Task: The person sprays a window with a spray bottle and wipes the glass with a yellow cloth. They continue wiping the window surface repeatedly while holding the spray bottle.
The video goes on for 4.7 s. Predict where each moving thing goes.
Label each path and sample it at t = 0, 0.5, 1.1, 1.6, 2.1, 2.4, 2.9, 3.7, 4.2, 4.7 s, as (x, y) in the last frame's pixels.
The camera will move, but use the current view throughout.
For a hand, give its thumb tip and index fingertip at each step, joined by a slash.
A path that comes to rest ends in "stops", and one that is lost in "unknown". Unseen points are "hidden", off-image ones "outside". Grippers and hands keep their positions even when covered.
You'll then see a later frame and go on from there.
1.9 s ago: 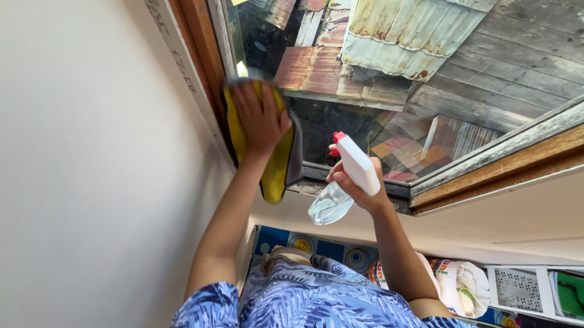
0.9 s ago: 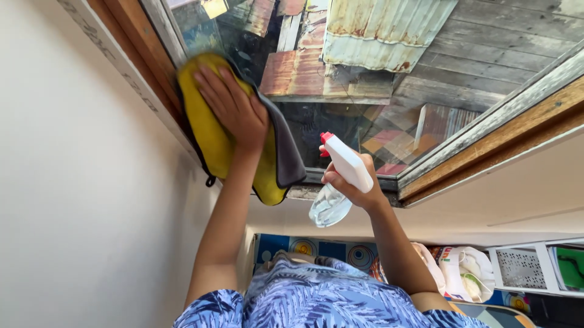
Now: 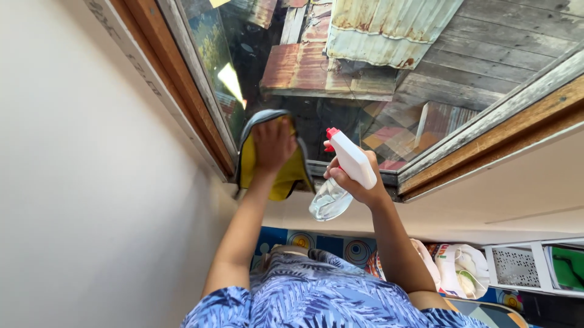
yellow and grey cloth: (272, 155) (261, 132) (249, 115) (248, 117) (289, 111) (283, 127) (300, 114) (250, 138) (225, 79) (214, 75)
clear spray bottle with white and red head: (344, 175) (347, 179) (349, 182) (350, 175) (357, 173) (366, 171) (371, 169) (360, 163) (351, 163) (339, 165)
left hand: (293, 136)/(286, 117) (297, 107)/(280, 80) (278, 80)/(250, 60) (273, 90)/(245, 67) (333, 87)/(315, 55) (319, 114)/(311, 83) (329, 80)/(320, 52) (286, 112)/(263, 82) (258, 34)/outside (247, 34)/outside
right hand: (325, 171)/(325, 175) (328, 178)/(326, 182) (334, 177)/(329, 151) (336, 171)/(333, 145) (342, 168)/(344, 140) (351, 166)/(356, 132) (361, 161)/(366, 127) (346, 158)/(345, 125) (339, 157)/(337, 131) (322, 157)/(324, 125)

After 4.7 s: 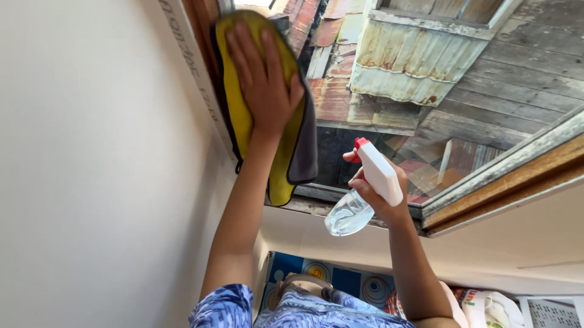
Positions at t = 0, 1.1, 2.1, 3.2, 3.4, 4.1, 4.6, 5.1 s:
yellow and grey cloth: (265, 105) (268, 131) (273, 80) (283, 137) (297, 108) (317, 115) (272, 123) (274, 108)
clear spray bottle with white and red head: (368, 189) (354, 167) (370, 168) (394, 176) (400, 177) (413, 189) (406, 197) (390, 196)
left hand: (295, 73)/(267, 34) (287, 103)/(269, 76) (300, 15)/outside (301, 109)/(285, 80) (325, 79)/(311, 36) (361, 84)/(347, 48) (290, 93)/(263, 65) (293, 66)/(272, 35)
right hand: (352, 181)/(356, 152) (341, 151)/(343, 118) (356, 156)/(364, 123) (370, 163)/(378, 138) (382, 164)/(398, 128) (401, 175)/(415, 143) (395, 184)/(402, 154) (378, 182)/(385, 151)

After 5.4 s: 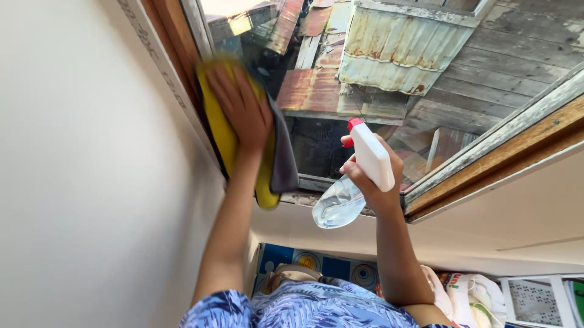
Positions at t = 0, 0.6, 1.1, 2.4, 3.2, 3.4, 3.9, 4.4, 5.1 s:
yellow and grey cloth: (246, 128) (236, 81) (245, 85) (284, 97) (315, 103) (307, 151) (325, 125) (336, 102) (342, 120)
clear spray bottle with white and red head: (358, 176) (342, 171) (350, 173) (386, 184) (385, 183) (388, 185) (401, 182) (407, 182) (413, 184)
left hand: (263, 96)/(237, 72) (255, 39)/(223, 1) (269, 53)/(236, 11) (316, 64)/(289, 27) (341, 72)/(337, 31) (339, 132)/(340, 111) (361, 96)/(359, 64) (373, 76)/(365, 31) (376, 94)/(372, 63)
right hand: (347, 164)/(352, 131) (329, 160)/(335, 131) (330, 161)/(334, 138) (372, 172)/(379, 142) (374, 171)/(384, 140) (378, 171)/(386, 143) (392, 169)/(401, 140) (395, 167)/(405, 141) (403, 171)/(413, 143)

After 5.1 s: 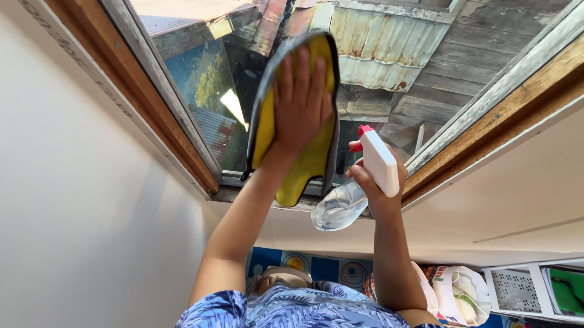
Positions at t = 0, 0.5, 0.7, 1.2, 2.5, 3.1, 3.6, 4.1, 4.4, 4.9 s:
yellow and grey cloth: (296, 118) (270, 102) (291, 144) (277, 126) (236, 139) (239, 135) (191, 113) (205, 144) (186, 105) (192, 122)
clear spray bottle with white and red head: (362, 180) (364, 176) (364, 173) (357, 169) (312, 165) (308, 168) (293, 174) (278, 177) (282, 175) (275, 169)
left hand: (328, 91)/(320, 60) (302, 73)/(281, 30) (325, 121)/(323, 95) (306, 105)/(296, 71) (268, 109)/(250, 84) (276, 105)/(258, 74) (218, 83)/(179, 45) (227, 117)/(201, 89) (204, 75)/(171, 42) (214, 93)/(180, 59)
right hand: (352, 167)/(362, 138) (352, 163)/(359, 138) (352, 161)/(356, 135) (343, 157)/(346, 132) (297, 155)/(303, 126) (294, 155)/(301, 128) (280, 161)/(286, 136) (263, 167)/(267, 141) (269, 163)/(277, 134) (256, 157)/(260, 133)

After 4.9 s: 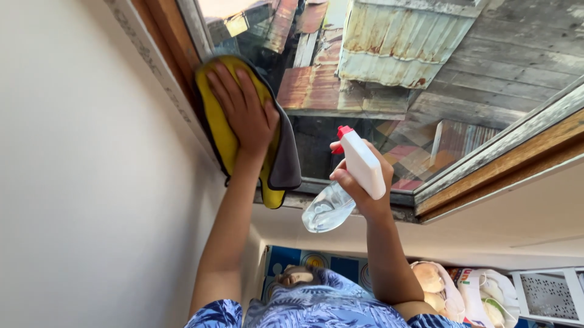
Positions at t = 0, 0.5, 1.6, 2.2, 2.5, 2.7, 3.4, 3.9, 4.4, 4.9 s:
yellow and grey cloth: (248, 129) (267, 161) (315, 142) (312, 123) (310, 171) (284, 136) (287, 119) (284, 147) (299, 168) (253, 112)
clear spray bottle with white and red head: (348, 181) (378, 177) (409, 183) (429, 182) (437, 185) (443, 187) (443, 193) (430, 192) (406, 184) (389, 180)
left hand: (270, 100)/(240, 67) (284, 136)/(259, 115) (347, 107)/(330, 82) (334, 85)/(325, 53) (330, 145)/(325, 130) (295, 93)/(267, 73) (305, 76)/(268, 52) (286, 117)/(263, 96) (328, 144)/(315, 120) (280, 76)/(245, 45)
right hand: (329, 169)/(331, 144) (364, 163)/(364, 141) (394, 173)/(392, 146) (417, 172)/(419, 142) (425, 173)/(427, 143) (434, 176)/(436, 148) (433, 183)/(435, 153) (415, 182)/(414, 156) (391, 176)/(389, 148) (376, 172)/(381, 144)

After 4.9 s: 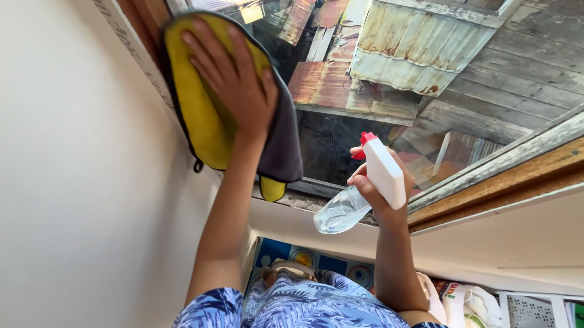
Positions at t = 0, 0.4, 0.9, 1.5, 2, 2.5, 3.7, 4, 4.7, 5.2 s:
yellow and grey cloth: (234, 102) (273, 124) (265, 133) (252, 123) (244, 104) (250, 92) (239, 109) (242, 127) (277, 145) (288, 100)
clear spray bottle with white and red head: (366, 186) (346, 183) (353, 190) (351, 185) (352, 185) (344, 190) (348, 185) (347, 185) (358, 190) (378, 196)
left hand: (266, 68)/(229, 31) (327, 106)/(297, 67) (300, 102)/(264, 72) (281, 94)/(251, 65) (270, 74)/(233, 38) (280, 55)/(255, 14) (264, 80)/(238, 48) (263, 95)/(238, 68) (309, 119)/(301, 90) (323, 80)/(314, 40)
right hand: (354, 177)/(363, 148) (336, 174)/(345, 142) (338, 180)/(342, 153) (339, 175)/(348, 146) (341, 176)/(352, 147) (334, 181)/(343, 150) (336, 175)/(347, 145) (336, 176)/(343, 148) (345, 179)/(350, 154) (368, 185)/(383, 156)

